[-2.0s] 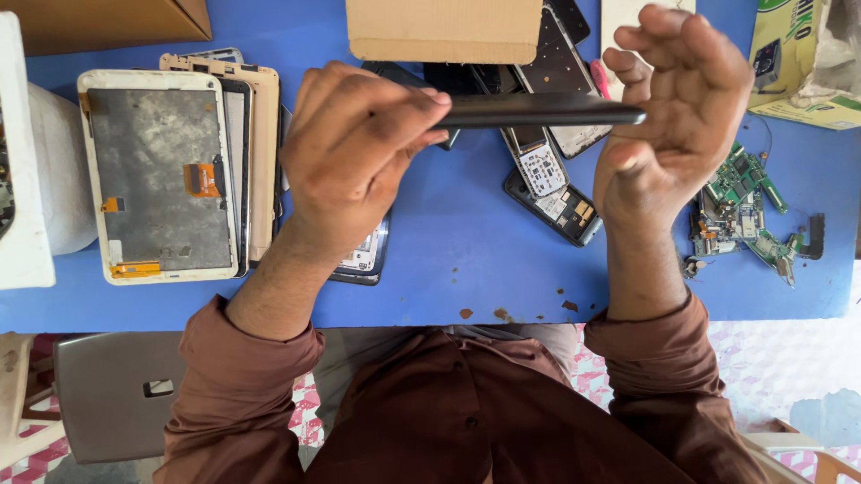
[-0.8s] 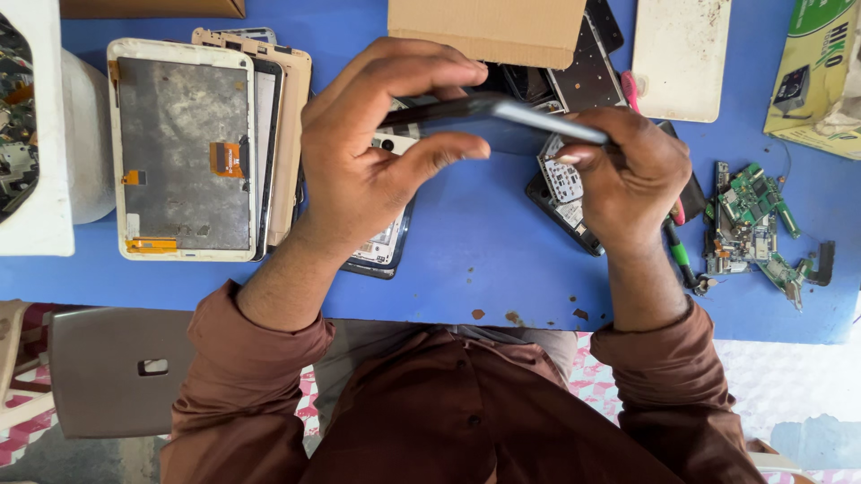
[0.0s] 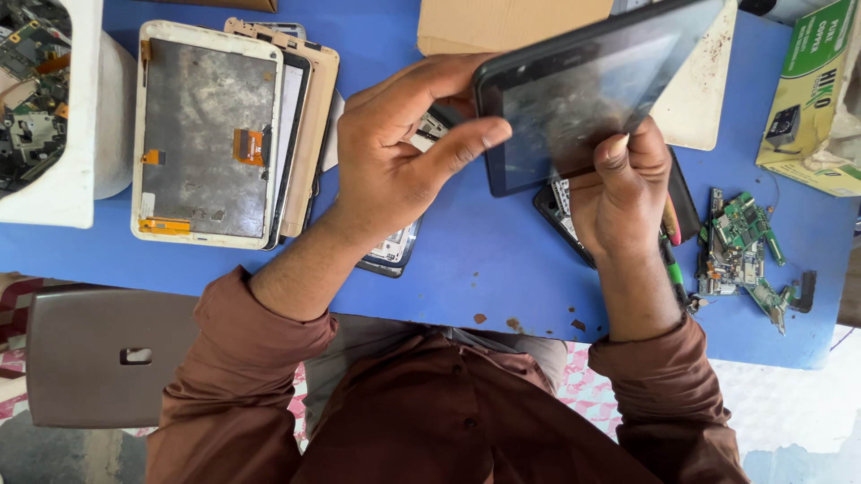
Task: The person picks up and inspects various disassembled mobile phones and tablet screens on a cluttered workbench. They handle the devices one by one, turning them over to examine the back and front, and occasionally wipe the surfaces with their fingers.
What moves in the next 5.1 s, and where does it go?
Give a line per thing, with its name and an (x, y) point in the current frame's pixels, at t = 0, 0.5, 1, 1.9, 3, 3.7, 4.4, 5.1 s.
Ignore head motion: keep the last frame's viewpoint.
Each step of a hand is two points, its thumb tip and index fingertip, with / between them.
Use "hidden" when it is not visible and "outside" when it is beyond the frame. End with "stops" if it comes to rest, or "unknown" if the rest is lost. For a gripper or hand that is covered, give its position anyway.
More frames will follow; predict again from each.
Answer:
black RCA tablet: (585, 94) (529, 110) (609, 93) (694, 156) (596, 94) (551, 165) (537, 169) (610, 53)
left hand: (511, 141)/(498, 62) (486, 89)/(479, 30) (509, 128)/(504, 92) (501, 104)/(483, 113) (499, 109)/(500, 84) (489, 85)/(504, 103) (458, 108)/(489, 37) (469, 135)/(473, 103)
right hand: (615, 151)/(602, 125) (558, 158)/(557, 138) (562, 138)/(576, 99) (658, 122)/(600, 143) (595, 127)/(611, 93) (559, 159)/(582, 130) (559, 129)/(566, 103) (625, 188)/(626, 93)

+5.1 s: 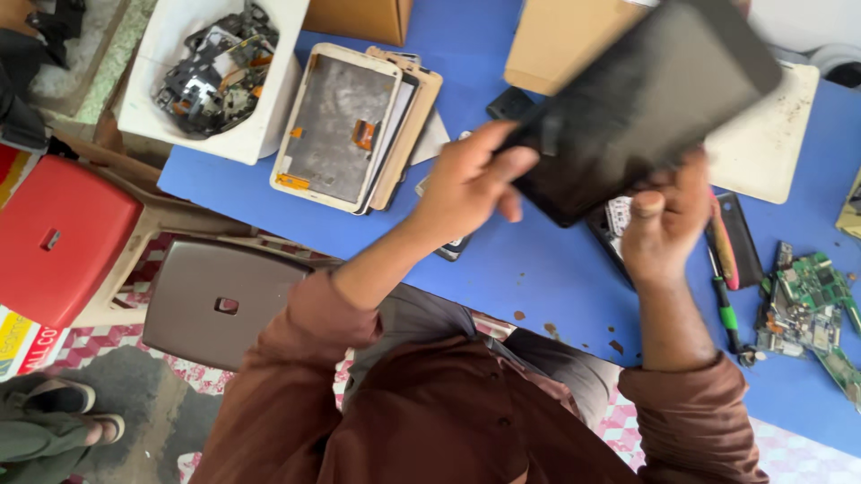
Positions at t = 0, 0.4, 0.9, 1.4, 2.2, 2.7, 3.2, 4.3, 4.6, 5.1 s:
black RCA tablet: (639, 110) (452, 118) (479, 80) (471, 35) (486, 37) (477, 21) (475, 25) (475, 66) stops
left hand: (526, 156)/(534, 139) (393, 151)/(410, 143) (431, 73)/(447, 84) (477, 86)/(411, 13) (454, 70)/(449, 16) (459, 60)/(436, 35) (447, 89)/(431, 39) (407, 179)/(365, 118) (400, 172)/(369, 128) (405, 176)/(354, 124)
right hand: (646, 210)/(658, 148) (587, 189)/(596, 158) (576, 190)/(582, 164) (574, 189)/(584, 161) (564, 194)/(575, 169) (562, 200)/(578, 165) (551, 206)/(567, 166) (544, 209)/(550, 182) (552, 204)/(560, 181) (550, 194)/(555, 175)

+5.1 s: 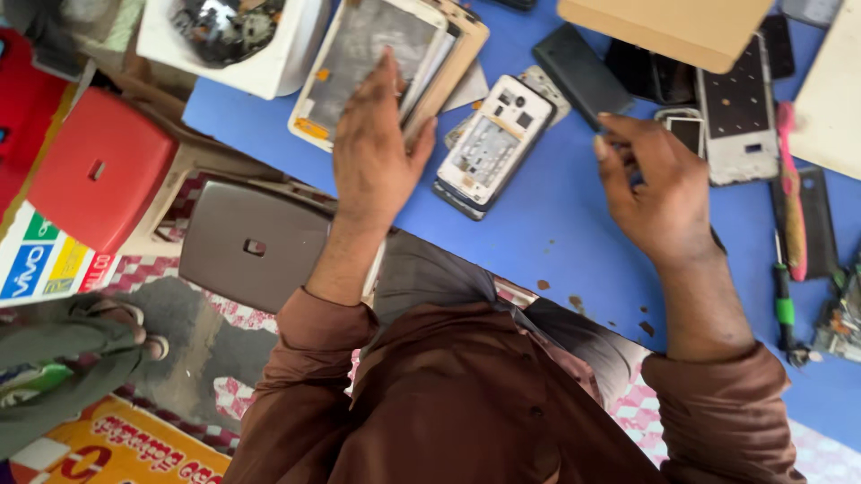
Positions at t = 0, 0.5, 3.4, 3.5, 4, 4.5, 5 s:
white-framed tablet screen assembly: (361, 67) (378, 82) (585, 210) (596, 184) (734, 83) (631, 101) (611, 100)
white Samsung tablet back cover: (834, 94) (834, 94) outside outside (813, 96) (713, 122) (697, 120)
left hand: (434, 117)/(379, 50) (394, 136)/(307, 73) (499, 255)/(498, 208) (516, 239)/(511, 188) (621, 190)/(624, 129) (575, 190)/(582, 138) (560, 188)/(619, 183)
right hand: (599, 144)/(608, 122) (594, 141)/(602, 120) outside outside (789, 181)/outside (602, 194)/(650, 172) (563, 229)/(604, 185)

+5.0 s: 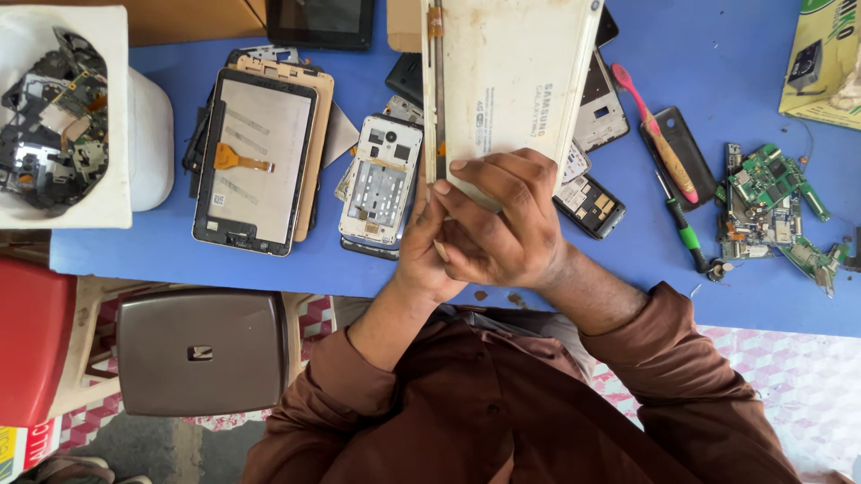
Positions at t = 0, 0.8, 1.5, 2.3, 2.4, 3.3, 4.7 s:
white-framed tablet screen assembly: (433, 94) (450, 117) (499, 139) (517, 145) (513, 147) (526, 184) (473, 156)
white Samsung tablet back cover: (514, 87) (503, 112) (518, 134) (578, 190) (573, 196) (557, 229) (478, 190)
left hand: (428, 188)/(481, 162) (454, 200)/(458, 125) (527, 281)/(493, 162) (496, 227)/(514, 210) (497, 228)/(514, 212) (470, 261)/(478, 243) (429, 214)/(429, 190)
right hand: (433, 235)/(447, 185) (492, 114)/(558, 37) (530, 132)/(559, 38) (629, 158)/(550, 80) (610, 138)/(550, 78) (594, 223)/(614, 49) (523, 192)/(536, 160)

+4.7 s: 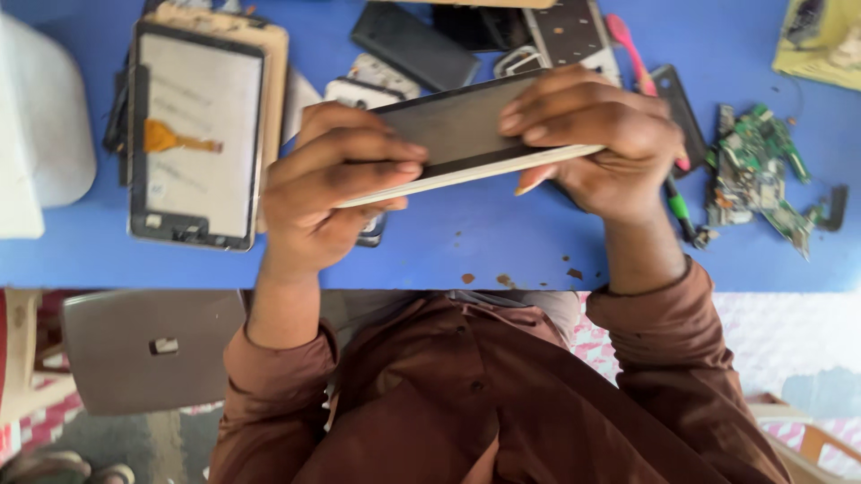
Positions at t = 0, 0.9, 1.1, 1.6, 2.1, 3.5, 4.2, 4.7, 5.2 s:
white-framed tablet screen assembly: (464, 132) (465, 100) (456, 99) (475, 66) (447, 132) hidden hidden hidden hidden
white Samsung tablet back cover: (471, 173) (487, 161) (508, 164) outside (446, 121) (440, 147) (445, 141) (450, 149) (447, 149)
left hand: (413, 204)/(412, 176) (410, 184)/(416, 175) (430, 190)/(438, 183) (395, 188)/(300, 53) (339, 159)/(343, 119) (402, 169)/(410, 161) (423, 179)/(432, 167) (430, 185)/(438, 172) (424, 183)/(423, 163)
right hand: (523, 173)/(540, 134) (546, 171)/(568, 66) (602, 73)/outside (571, 79)/(589, 24) (522, 135)/(542, 93) (449, 180)/(468, 148) (435, 196)/(453, 161) (440, 200)/(460, 173) (447, 185)/(469, 156)

